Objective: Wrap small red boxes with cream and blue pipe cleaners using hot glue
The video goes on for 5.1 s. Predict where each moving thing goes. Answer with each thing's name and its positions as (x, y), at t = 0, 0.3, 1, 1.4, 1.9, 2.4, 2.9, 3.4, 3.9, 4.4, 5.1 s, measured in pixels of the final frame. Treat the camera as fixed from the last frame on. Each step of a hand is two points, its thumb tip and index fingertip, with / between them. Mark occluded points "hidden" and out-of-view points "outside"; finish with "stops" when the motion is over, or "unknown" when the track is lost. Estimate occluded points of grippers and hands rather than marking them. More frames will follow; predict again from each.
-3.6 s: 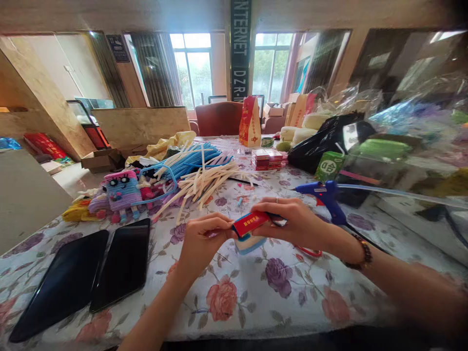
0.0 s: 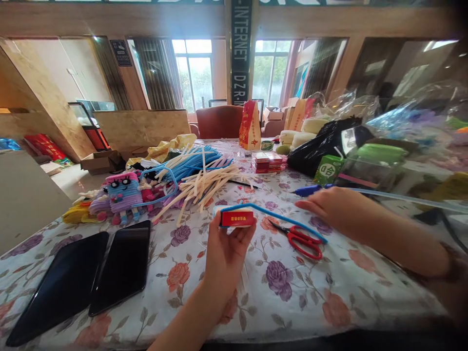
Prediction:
red box wrapped in cream and blue pipe cleaners: (235, 215) (235, 214) (239, 214) (242, 216) (253, 221) (257, 226) (258, 228) (259, 228) (258, 229) (260, 229) (257, 227)
blue hot glue gun: (316, 189) (316, 189) (342, 178) (323, 207) (327, 208) (330, 213) (335, 220) (338, 225) (338, 232) stops
left hand: (220, 211)/(231, 210) (220, 212)/(232, 209) (226, 211)/(236, 208) (227, 211)/(237, 206) (237, 213)/(252, 212) (242, 215)/(259, 218) (246, 216)/(258, 221) (248, 218)/(257, 223) (249, 218)/(257, 224) (250, 219)/(258, 223) (245, 217)/(255, 222)

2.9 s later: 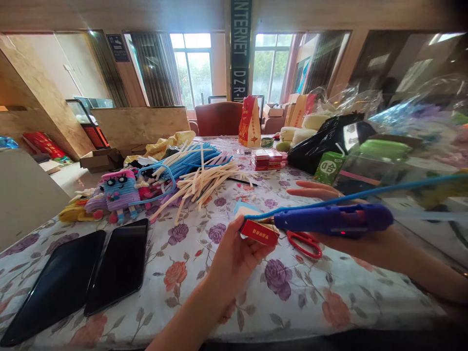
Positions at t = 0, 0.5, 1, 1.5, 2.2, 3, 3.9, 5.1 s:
red box wrapped in cream and blue pipe cleaners: (257, 226) (257, 226) (256, 227) (258, 228) (255, 226) (252, 225) stops
blue hot glue gun: (336, 219) (340, 225) (340, 232) (340, 235) (342, 235) (347, 235) (352, 234) (348, 230)
left hand: (244, 214)/(257, 220) (245, 217)/(256, 221) (247, 217)/(255, 222) (248, 217)/(256, 222) (243, 216)/(253, 221) (239, 213)/(250, 212) (232, 212)/(240, 211) (238, 215)/(248, 217)
right hand: (310, 236)/(297, 197) (310, 235)/(302, 221) (310, 239)/(308, 236) (313, 243)/(312, 236) (315, 241)/(315, 235) (319, 240)/(320, 236) (322, 239)/(320, 232) (318, 234)/(322, 231)

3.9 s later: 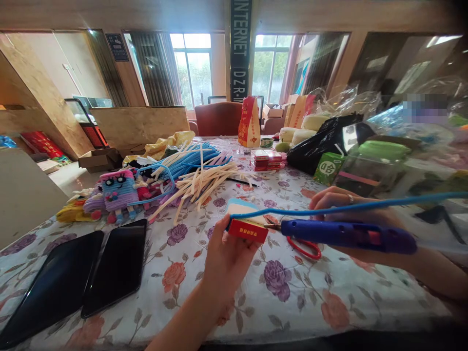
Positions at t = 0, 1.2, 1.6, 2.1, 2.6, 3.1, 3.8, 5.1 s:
red box wrapped in cream and blue pipe cleaners: (247, 223) (250, 224) (258, 229) (261, 232) (261, 232) (258, 229) (250, 224) (245, 221)
blue hot glue gun: (351, 236) (347, 232) (341, 237) (342, 237) (343, 239) (347, 237) (348, 233) (346, 237)
left hand: (231, 213)/(239, 212) (237, 216)/(247, 218) (244, 218)/(253, 221) (249, 221)/(255, 224) (249, 220)/(255, 224) (244, 217)/(251, 221) (233, 214)/(246, 215) (225, 212)/(240, 212)
right hand: (321, 240)/(320, 233) (318, 235)/(321, 232) (313, 241)/(317, 236) (319, 246)/(323, 239) (320, 246)/(325, 241) (322, 243)/(328, 240) (324, 239)/(331, 234) (322, 244)/(325, 242)

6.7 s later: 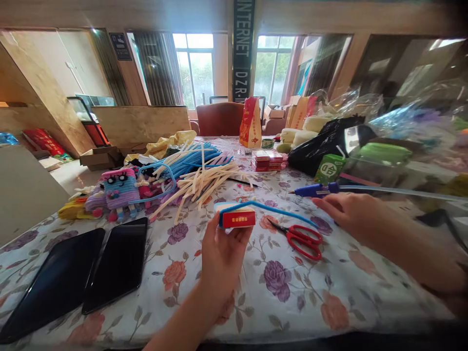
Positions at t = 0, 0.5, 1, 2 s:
red box wrapped in cream and blue pipe cleaners: (235, 215) (243, 219) (242, 223) (258, 232)
left hand: (221, 212)/(229, 210) (228, 215)/(234, 209) (237, 230)/(236, 209) (280, 239)/(234, 209)
right hand: (310, 202)/(320, 215) (286, 218)/(267, 206) (288, 222)/(267, 216) (288, 231)/(266, 225)

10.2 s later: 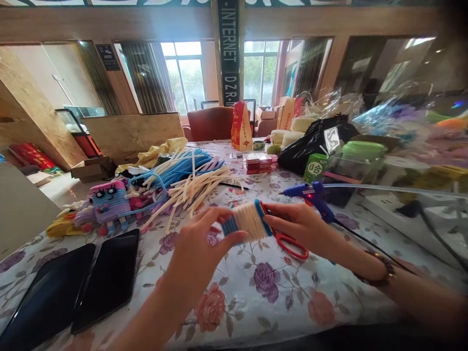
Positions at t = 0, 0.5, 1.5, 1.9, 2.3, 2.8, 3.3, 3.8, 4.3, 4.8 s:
red box wrapped in cream and blue pipe cleaners: (246, 222) (242, 227) (235, 222) (236, 222) (239, 221) (242, 220) (244, 221) (244, 222) (240, 218) (239, 230)
left hand: (244, 234)/(232, 218) (249, 239)/(241, 207) (246, 232)/(233, 200) (247, 233)/(235, 200) (245, 229)/(237, 197) (250, 231)/(239, 199) (252, 232)/(241, 200) (252, 231)/(242, 203) (242, 217)/(232, 195) (236, 213)/(226, 203)
right hand: (263, 217)/(250, 210) (250, 223)/(237, 217) (255, 220)/(243, 222) (253, 222)/(243, 230) (253, 224)/(237, 220) (248, 228)/(241, 221) (248, 231)/(243, 222) (247, 229)/(252, 240) (252, 223)/(243, 209) (254, 216)/(246, 216)

